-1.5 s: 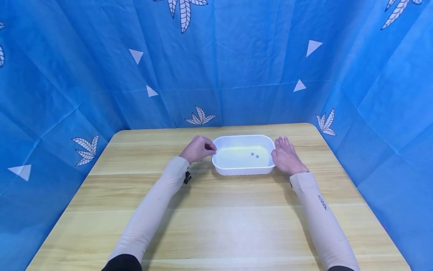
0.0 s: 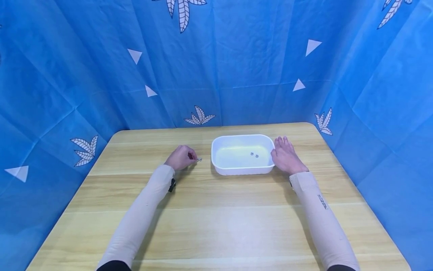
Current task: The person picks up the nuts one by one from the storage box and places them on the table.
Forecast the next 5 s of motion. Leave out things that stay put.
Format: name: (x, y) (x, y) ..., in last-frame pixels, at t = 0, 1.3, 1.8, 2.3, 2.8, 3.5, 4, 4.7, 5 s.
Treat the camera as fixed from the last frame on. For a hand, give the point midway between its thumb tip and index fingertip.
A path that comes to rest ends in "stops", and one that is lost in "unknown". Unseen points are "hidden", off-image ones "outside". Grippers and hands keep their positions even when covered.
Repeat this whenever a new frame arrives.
left hand: (194, 162) (193, 163) (192, 163) (191, 164) (191, 164) (190, 164) (190, 164) (194, 154) (200, 150)

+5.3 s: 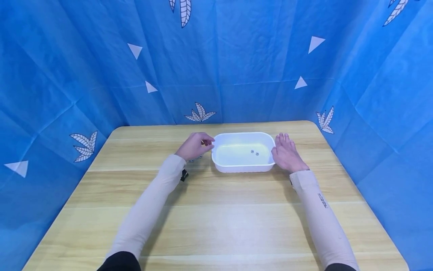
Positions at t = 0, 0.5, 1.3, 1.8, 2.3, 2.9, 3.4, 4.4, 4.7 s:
left hand: (211, 144) (232, 148) (244, 156) (249, 155) (250, 153) (250, 154) (250, 159) (247, 161) (246, 161)

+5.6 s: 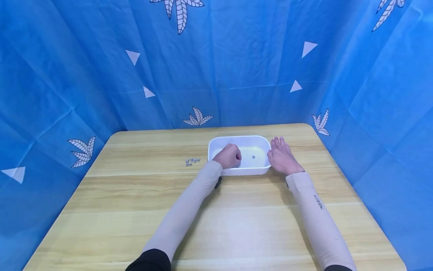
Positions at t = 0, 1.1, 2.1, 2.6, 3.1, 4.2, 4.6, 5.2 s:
small metal nut: hidden hidden hidden (218, 155) (214, 156) (201, 157) (198, 160) (193, 164)
left hand: (237, 162) (226, 159) (220, 157) (216, 156) (212, 156) (198, 157) (194, 161) (191, 166)

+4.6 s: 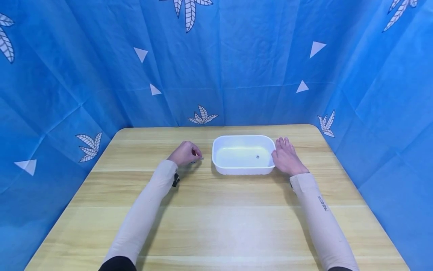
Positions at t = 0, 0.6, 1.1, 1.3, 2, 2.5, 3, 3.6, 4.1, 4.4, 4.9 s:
left hand: (198, 159) (195, 164) (195, 163) (195, 164) (200, 149) (214, 148) (230, 157) (236, 163) (242, 163) (244, 162) (247, 162)

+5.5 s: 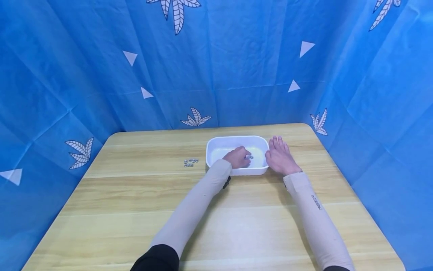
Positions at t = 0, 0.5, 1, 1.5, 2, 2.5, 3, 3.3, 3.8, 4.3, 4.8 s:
left hand: (248, 159) (251, 162) (249, 163) (247, 165) (247, 165) (246, 163) (244, 162) (243, 162) (240, 164) (231, 163) (224, 163)

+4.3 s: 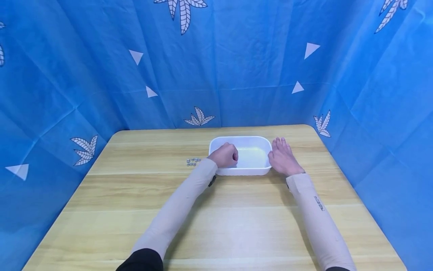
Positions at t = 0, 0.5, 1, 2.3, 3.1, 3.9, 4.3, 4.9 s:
small metal nut: hidden hidden hidden (213, 153) (204, 155) (199, 160) (198, 163) (198, 163)
left hand: (234, 162) (227, 162) (221, 160) (210, 153) (201, 155) (196, 162) stops

